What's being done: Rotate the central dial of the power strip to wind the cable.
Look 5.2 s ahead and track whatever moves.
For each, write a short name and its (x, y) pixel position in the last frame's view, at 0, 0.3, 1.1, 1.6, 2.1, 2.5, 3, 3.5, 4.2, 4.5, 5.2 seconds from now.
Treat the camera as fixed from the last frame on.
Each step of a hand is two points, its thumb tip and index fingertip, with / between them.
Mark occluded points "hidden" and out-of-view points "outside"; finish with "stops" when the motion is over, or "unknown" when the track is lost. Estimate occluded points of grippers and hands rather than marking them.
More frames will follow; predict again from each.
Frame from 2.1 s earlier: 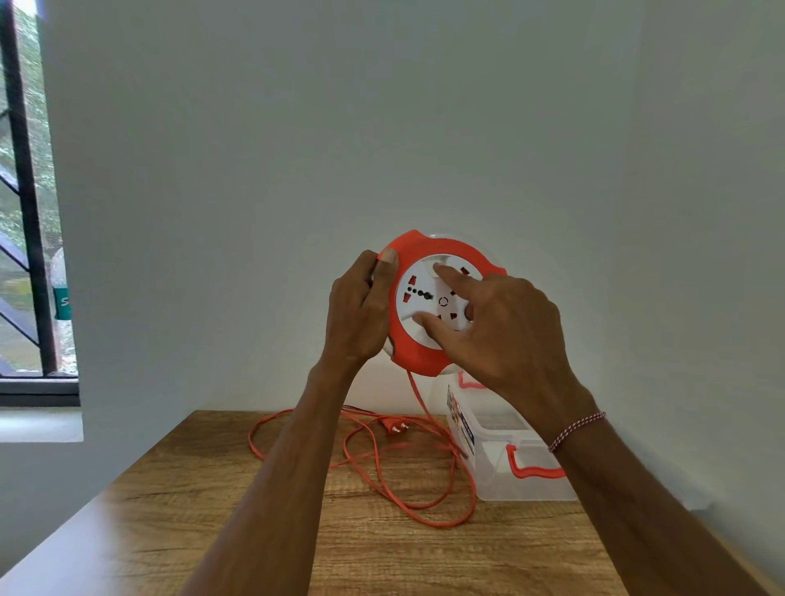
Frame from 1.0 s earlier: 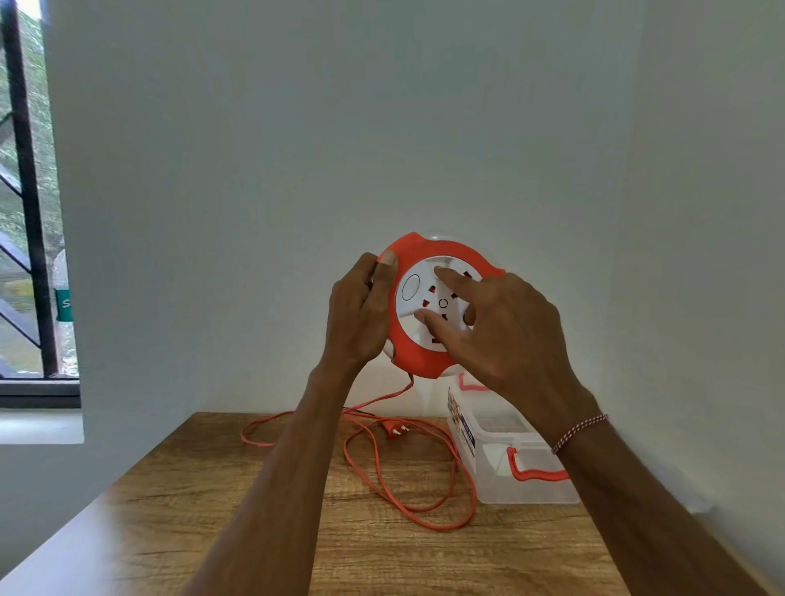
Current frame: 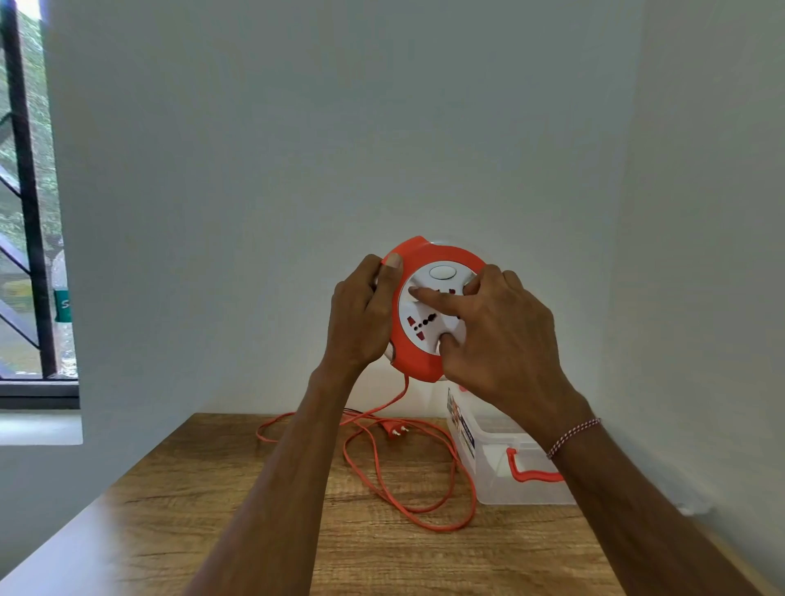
right hand: (428, 340)/(426, 285) (422, 327)/(439, 275) (438, 356)/(416, 311) (420, 328)/(439, 273) (439, 316)/(435, 295) (435, 360)/(419, 310) (416, 311)/(446, 269) (435, 350)/(421, 312) (412, 321)/(446, 264) (437, 311)/(444, 284) (422, 328)/(433, 271)

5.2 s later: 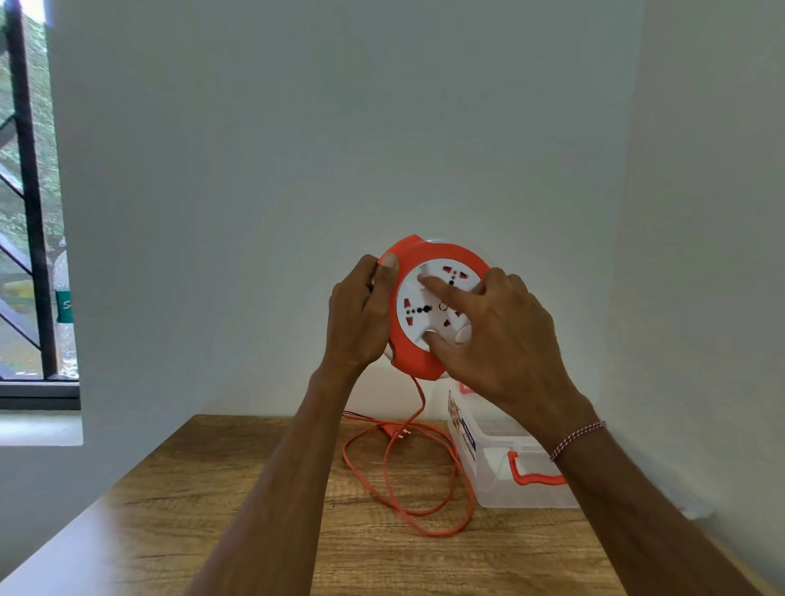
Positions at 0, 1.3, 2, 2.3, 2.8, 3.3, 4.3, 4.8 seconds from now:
right hand: (424, 330)/(435, 274) (426, 333)/(440, 277) (438, 357)/(426, 320) (436, 364)/(424, 317) (422, 331)/(442, 276) (415, 323)/(444, 277) (434, 340)/(432, 288) (429, 320)/(444, 284)

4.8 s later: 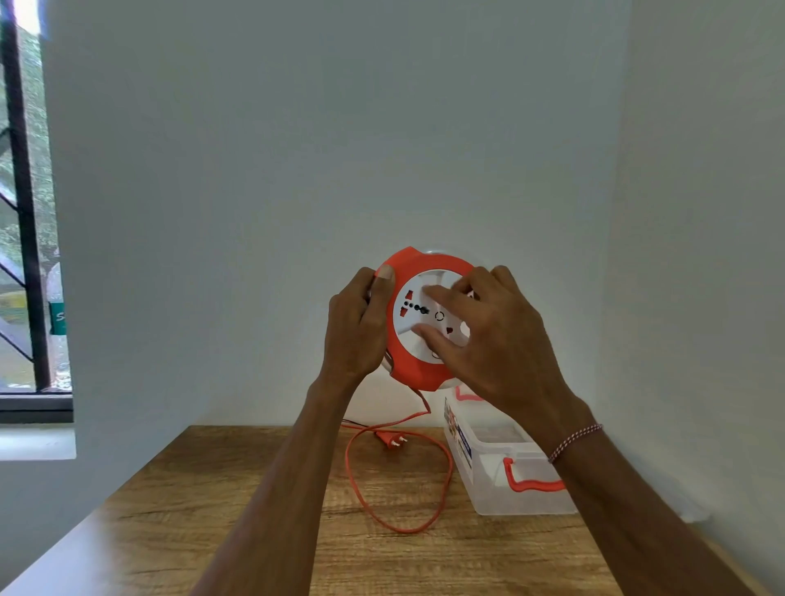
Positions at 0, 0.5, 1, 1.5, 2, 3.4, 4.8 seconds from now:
right hand: (422, 329)/(437, 292) (429, 373)/(417, 325) (410, 333)/(442, 283) (436, 369)/(422, 332) (427, 350)/(427, 295) (441, 373)/(415, 329) (434, 374)/(418, 323)

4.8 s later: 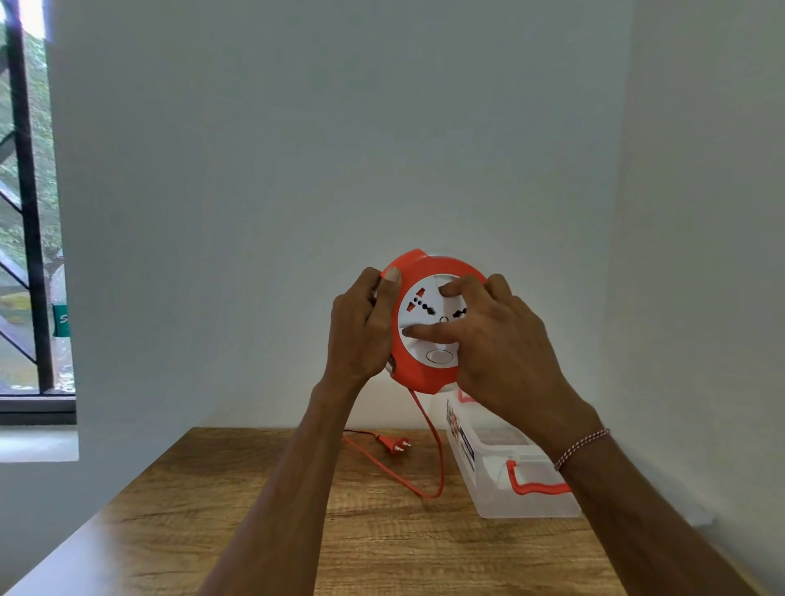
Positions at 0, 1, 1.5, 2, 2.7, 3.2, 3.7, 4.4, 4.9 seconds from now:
right hand: (437, 376)/(421, 325) (441, 363)/(429, 335) (436, 367)/(424, 320) (414, 348)/(439, 295) (441, 385)/(425, 348) (428, 353)/(430, 296) (444, 364)/(430, 335) (430, 354)/(429, 297) (452, 356)/(435, 326)

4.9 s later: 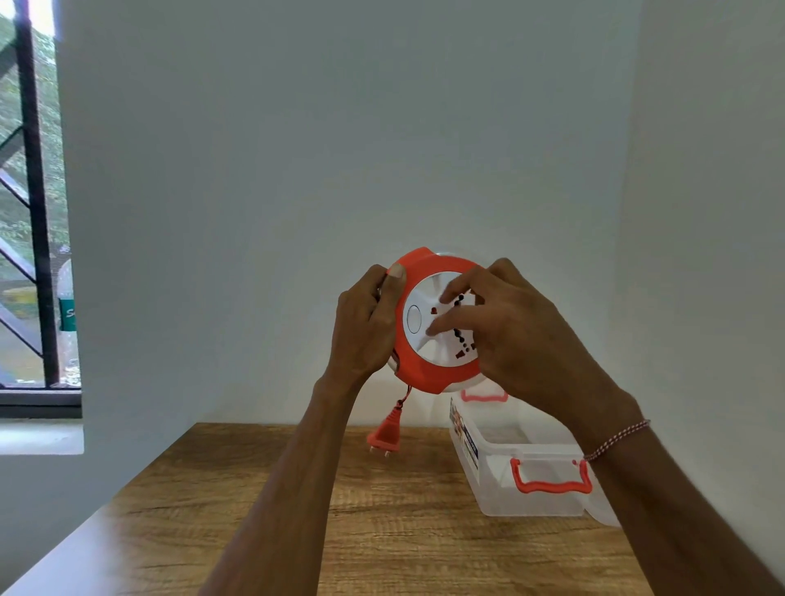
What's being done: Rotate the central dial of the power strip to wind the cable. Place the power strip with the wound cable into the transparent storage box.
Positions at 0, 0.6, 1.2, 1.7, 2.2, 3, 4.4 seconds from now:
round red and white power strip reel with cable: (446, 320) (445, 322) (442, 338) (445, 339) (450, 329) (537, 341) (475, 341)
transparent storage box with red latches: (513, 458) (513, 458) (513, 458) (513, 458) (513, 458) (513, 458) (426, 496)
left hand: (394, 270)/(401, 287) (390, 272)/(398, 285) (401, 279)/(408, 295) (396, 279)/(401, 301) (390, 279)/(400, 297) (447, 294)/(465, 330) (398, 482)/(379, 484)
right hand: (459, 354)/(442, 323) (440, 376)/(427, 336) (446, 373)/(431, 333) (422, 363)/(436, 314) (423, 345)/(438, 293) (535, 326)/(539, 327) (493, 316)/(490, 332)

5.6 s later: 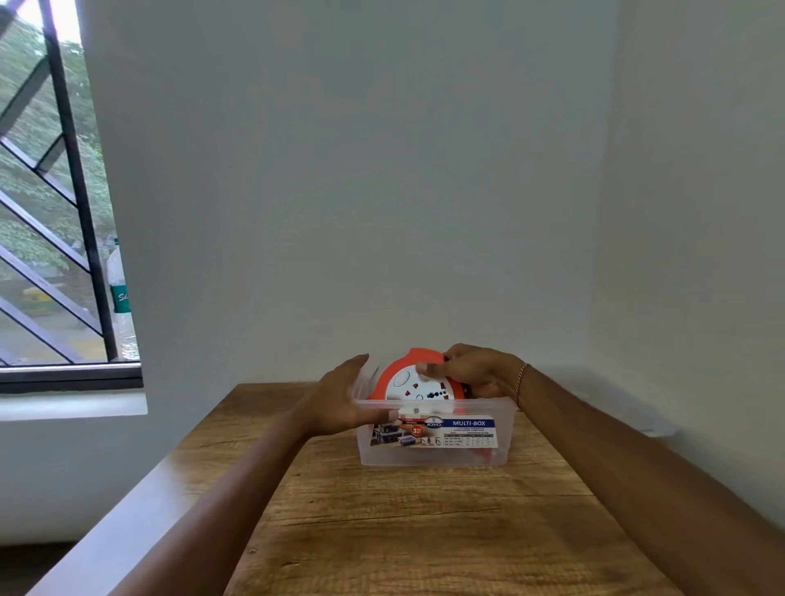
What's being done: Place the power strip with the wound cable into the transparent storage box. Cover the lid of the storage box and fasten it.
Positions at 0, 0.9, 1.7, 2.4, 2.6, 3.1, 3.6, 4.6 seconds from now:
transparent plastic box lid: (619, 407) (619, 407) (602, 388) (563, 293) (538, 288) (445, 340) (436, 380) (440, 383)
left hand: (397, 414)/(369, 353) (475, 385)/(451, 336) (567, 392)/(537, 345) (502, 298)/(464, 253) (438, 261)/(416, 264) (370, 326)/(369, 337) (364, 358)/(355, 368) (371, 374)/(362, 378)
right hand: (419, 375)/(426, 386) (507, 364)/(509, 352) (598, 425)/(588, 404) (573, 278)/(577, 286) (571, 257)/(565, 265) (504, 319)/(493, 327) (497, 361)/(489, 370) (486, 363)/(505, 370)

